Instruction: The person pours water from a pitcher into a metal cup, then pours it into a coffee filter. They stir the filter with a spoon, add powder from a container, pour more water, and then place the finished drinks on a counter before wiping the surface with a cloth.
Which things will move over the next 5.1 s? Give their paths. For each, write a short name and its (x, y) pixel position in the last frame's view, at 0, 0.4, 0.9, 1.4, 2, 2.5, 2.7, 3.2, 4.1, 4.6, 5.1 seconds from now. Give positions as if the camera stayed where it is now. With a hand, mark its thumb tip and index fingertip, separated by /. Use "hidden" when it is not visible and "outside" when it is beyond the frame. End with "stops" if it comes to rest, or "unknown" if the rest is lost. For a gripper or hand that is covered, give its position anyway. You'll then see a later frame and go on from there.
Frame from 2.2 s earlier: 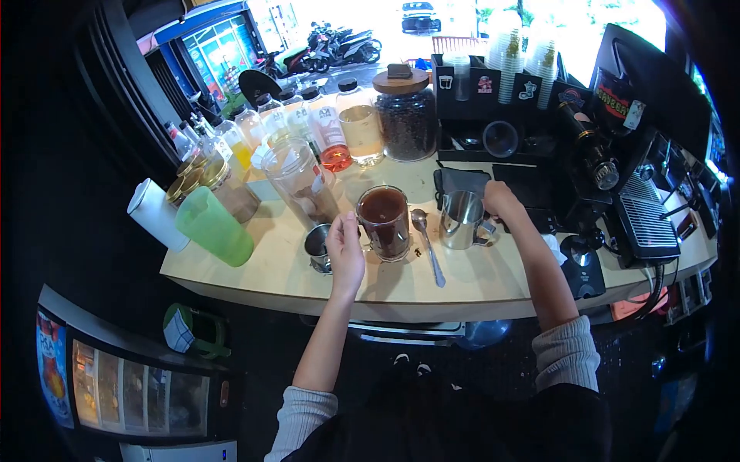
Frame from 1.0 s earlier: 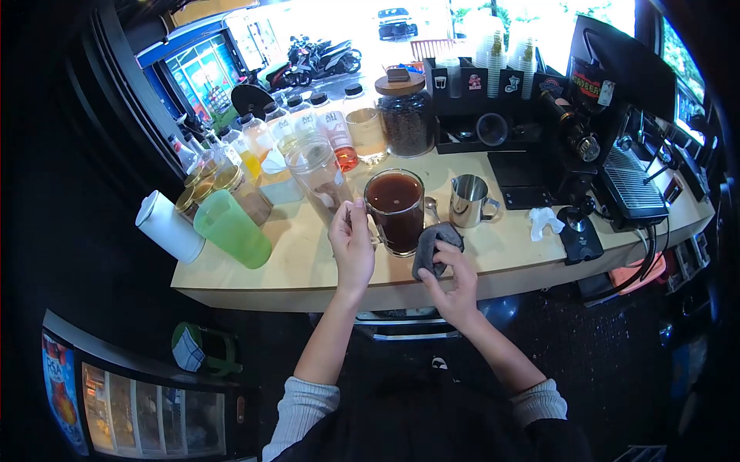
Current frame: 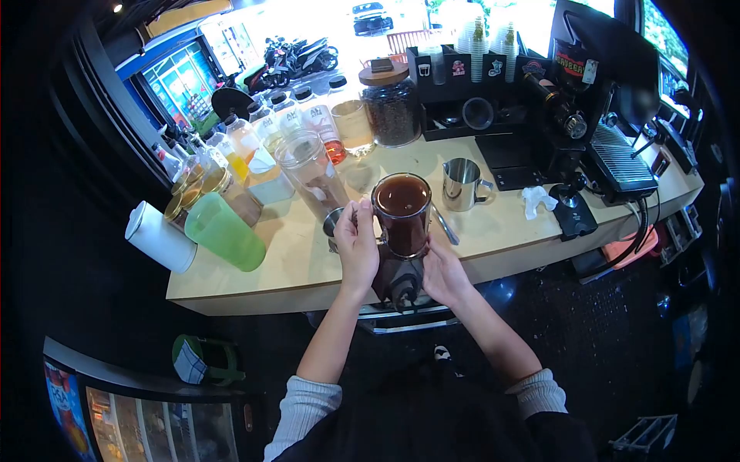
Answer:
glass mug of coffee: (402, 214) (404, 217) (408, 217) (415, 217) (418, 218) (424, 227) (434, 236) (508, 268) (629, 283) (654, 261) (658, 229)
dark gray cloth: (400, 278) (415, 282) (433, 276) (445, 273) (504, 228) (486, 223) (493, 225) stops
left hand: (363, 200)/(370, 222) (366, 201)/(374, 220) (372, 199)/(376, 220) (381, 196)/(386, 218) (384, 197)/(389, 219) (386, 209)/(398, 221) (397, 220)/(409, 230) (515, 255)/(508, 276) (674, 274)/(671, 286) (690, 242)/(688, 252) (692, 210)/(691, 220)
right hand: (430, 232)/(405, 230) (431, 237)/(414, 237) (437, 235)/(426, 236) (446, 235)/(440, 236) (503, 212)/(507, 199) (483, 251)/(489, 230) (493, 277)/(499, 261) (559, 342)/(569, 328) (667, 353)/(673, 344) (694, 276)/(703, 258) (698, 235)/(699, 220)

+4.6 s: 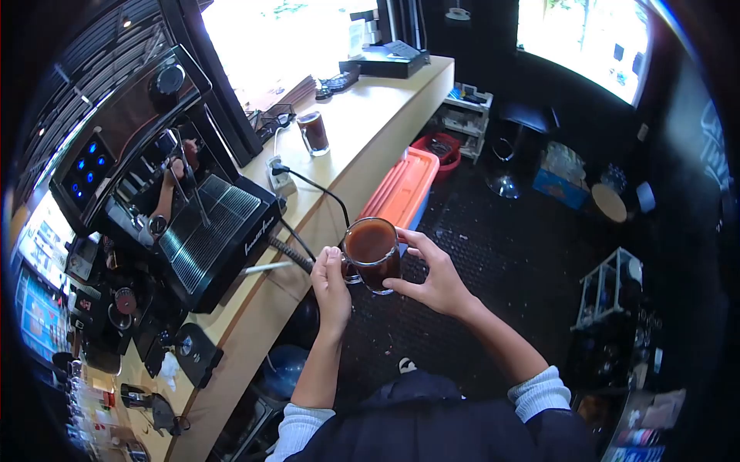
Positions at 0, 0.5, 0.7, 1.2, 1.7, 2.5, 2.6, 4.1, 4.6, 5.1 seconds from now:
glass mug of coffee: (373, 254) (372, 196) (367, 181) (342, 157) (332, 151) (328, 150) (327, 150) (327, 125) hidden hidden
left hand: (332, 247)/(341, 265) (353, 158)/(362, 172) (355, 140)/(365, 149) (340, 113)/(349, 118) (331, 109)/(340, 114) (330, 110)/(335, 115) (332, 111)/(334, 115) (467, 362)/(469, 366) (550, 372)/(551, 368) (543, 343)/(539, 344)
right hand: (387, 286)/(396, 230) (396, 173)/(392, 143) (396, 148)/(386, 125) (372, 117)/(358, 104) (355, 116)/(343, 106) (350, 113)/(338, 105) (350, 114)/(339, 105) (456, 257)/(456, 256) (428, 353)/(428, 351) (432, 448)/(428, 448)

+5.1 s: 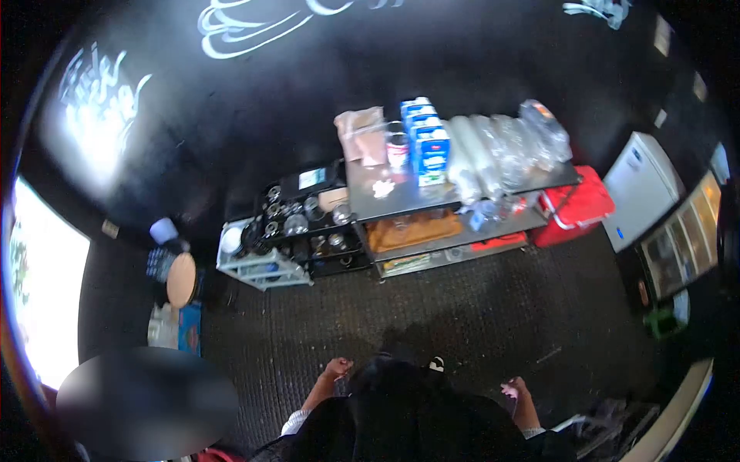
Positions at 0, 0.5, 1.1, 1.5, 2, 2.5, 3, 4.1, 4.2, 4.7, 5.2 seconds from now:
empty clear glass mug: (313, 209) (313, 209) (313, 209) (311, 210) (317, 219) (312, 207) (303, 218) (465, 330) (493, 359) (586, 408) (636, 413)
left hand: (351, 366)/(353, 366) (310, 328)/(311, 333) (294, 216)/(286, 208) (291, 211)/(284, 205) (292, 211)/(286, 205) (286, 214)/(281, 210) (297, 209)/(297, 207) (442, 362)/(487, 322) (472, 395)/(520, 357) (577, 430)/(607, 418) (638, 425)/(652, 418)
right hand: (499, 385)/(501, 387) (406, 299)/(410, 304) (292, 212)/(288, 218) (308, 207)/(303, 193) (314, 213)/(307, 206) (301, 206)/(305, 188) (295, 210)/(303, 206) (496, 345)/(491, 338) (527, 380)/(520, 376) (605, 437)/(603, 432) outside

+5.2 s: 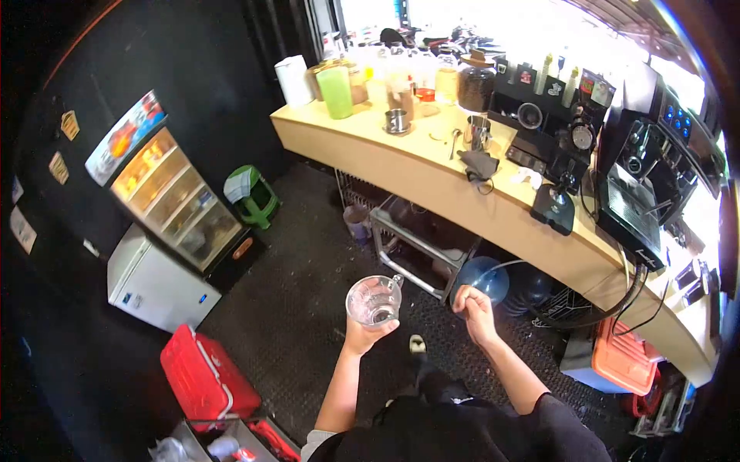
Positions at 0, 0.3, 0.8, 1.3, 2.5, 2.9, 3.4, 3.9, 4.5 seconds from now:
dark gray cloth: (479, 165) (479, 165) (474, 160) (425, 132) (433, 116) stops
empty clear glass mug: (373, 301) (389, 205) (391, 144) (372, 119) (378, 120) (398, 118) (419, 116) stops
metal spoon: (453, 143) (453, 143) (453, 143) (453, 143) (453, 143) (447, 120) (497, 114) (489, 148) hidden
left hand: (397, 323)/(373, 281) (408, 225)/(392, 192) (401, 157)/(393, 137) (376, 131)/(380, 113) (382, 132)/(386, 113) (404, 132)/(407, 111) (426, 131)/(425, 110) (430, 134)/(430, 114) (426, 134)/(423, 116)
right hand: (461, 302)/(461, 309) (472, 201)/(475, 189) (475, 154)/(476, 149) (410, 139)/(416, 128) (431, 122)/(436, 111) (448, 141)/(451, 142) (495, 136)/(500, 142) (492, 165)/(498, 172) (490, 129)/(493, 134)

